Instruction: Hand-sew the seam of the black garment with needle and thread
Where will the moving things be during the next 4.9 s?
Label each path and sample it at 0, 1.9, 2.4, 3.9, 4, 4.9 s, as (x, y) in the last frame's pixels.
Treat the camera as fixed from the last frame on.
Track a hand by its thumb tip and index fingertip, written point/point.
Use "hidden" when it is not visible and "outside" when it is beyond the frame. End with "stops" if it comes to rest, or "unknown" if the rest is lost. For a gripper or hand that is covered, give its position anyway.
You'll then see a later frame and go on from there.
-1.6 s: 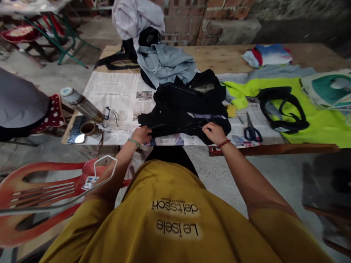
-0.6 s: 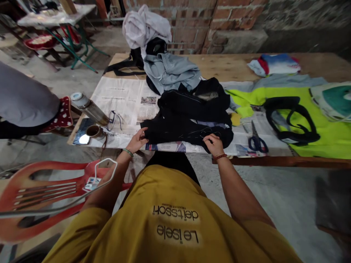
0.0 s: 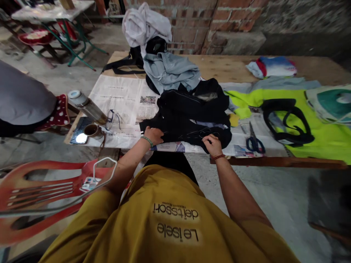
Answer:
sewing needle with white thread: hidden (218, 155) (172, 149) stops
left hand: (162, 141)/(162, 139) (170, 140)/(172, 137) (169, 142)/(171, 135) (171, 143)/(172, 143) (171, 143)/(172, 143) (170, 139)/(172, 139)
right hand: (204, 139)/(202, 142) (220, 155)/(214, 152) (173, 147)/(172, 149) (173, 145)/(172, 149) unknown

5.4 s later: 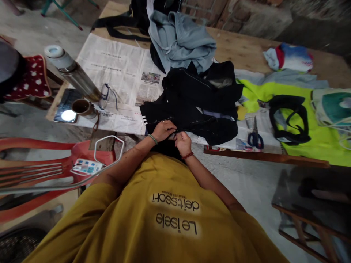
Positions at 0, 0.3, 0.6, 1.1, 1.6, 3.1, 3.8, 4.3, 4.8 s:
sewing needle with white thread: (175, 136) (176, 136) (179, 134) (176, 132) (175, 129) (176, 121) stops
right hand: (177, 132)/(175, 138) (177, 132)/(176, 137) (178, 131)/(177, 133) (176, 133)/(176, 134) (177, 130)/(176, 133) (177, 121)/(176, 122) stops

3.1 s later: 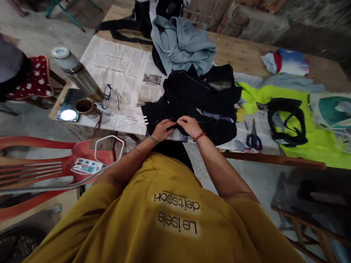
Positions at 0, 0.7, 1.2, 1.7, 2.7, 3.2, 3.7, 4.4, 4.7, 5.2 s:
left hand: (173, 128)/(177, 125) (170, 126)/(175, 127) (175, 128)/(177, 127) (175, 133)/(175, 134) (170, 128)/(170, 125) (169, 128)/(172, 127) (170, 130)/(172, 130) (173, 126)/(174, 126) (174, 128)/(176, 127) (174, 130)/(175, 130)

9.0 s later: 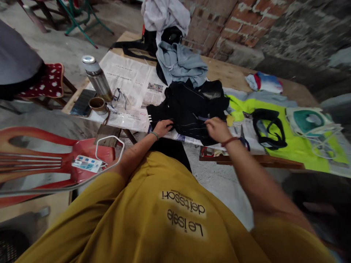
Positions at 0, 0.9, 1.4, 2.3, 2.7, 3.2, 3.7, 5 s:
black garment: (190, 111) (190, 112) (195, 111) (196, 112) (193, 110) (192, 107) (193, 104) (191, 107)
sewing needle with white thread: (205, 122) (200, 137) (202, 137) (197, 137) (199, 137) (185, 132) (184, 132) hidden
left hand: (171, 126)/(174, 124) (160, 132)/(162, 132) (159, 130)/(162, 127) (147, 121)/(150, 121) (141, 127)/(147, 126) (171, 131)/(171, 132) (168, 125)/(169, 126) (166, 129)/(170, 123)
right hand: (199, 128)/(199, 125) (199, 139)/(198, 137) (201, 138)/(200, 136) (198, 140)/(194, 138) (195, 143)/(194, 140) (180, 135)/(180, 136) (181, 136)/(180, 137) unknown

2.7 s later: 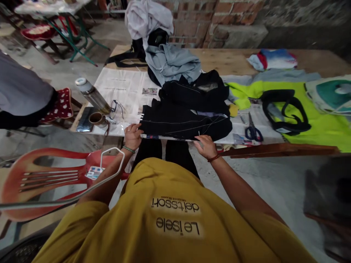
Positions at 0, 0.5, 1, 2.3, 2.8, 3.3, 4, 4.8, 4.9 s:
sewing needle with white thread: (199, 134) (183, 132) (182, 131) hidden hidden (230, 104) (165, 131) (163, 128) (163, 128)
left hand: (139, 134)/(144, 132) (169, 133)/(170, 133) (165, 127)/(167, 128) (164, 132)/(168, 125) (163, 130)/(166, 126) (160, 138)/(161, 133) (160, 134)/(162, 135) stops
right hand: (195, 141)/(194, 138) (179, 136)/(180, 137) (180, 136)/(180, 137) unknown

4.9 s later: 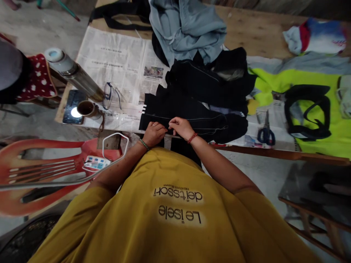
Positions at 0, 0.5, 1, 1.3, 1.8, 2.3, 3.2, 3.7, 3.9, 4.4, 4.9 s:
sewing needle with white thread: (169, 126) (169, 124) (169, 123) (169, 124) (168, 124) (168, 126) (170, 132) stops
right hand: (170, 124)/(168, 125) (168, 122)/(169, 127) (169, 122)/(169, 127) (169, 122)/(169, 127) (169, 123)/(169, 128) (167, 125)/(169, 130) (172, 134)/(170, 131) (171, 134)/(171, 134) stops

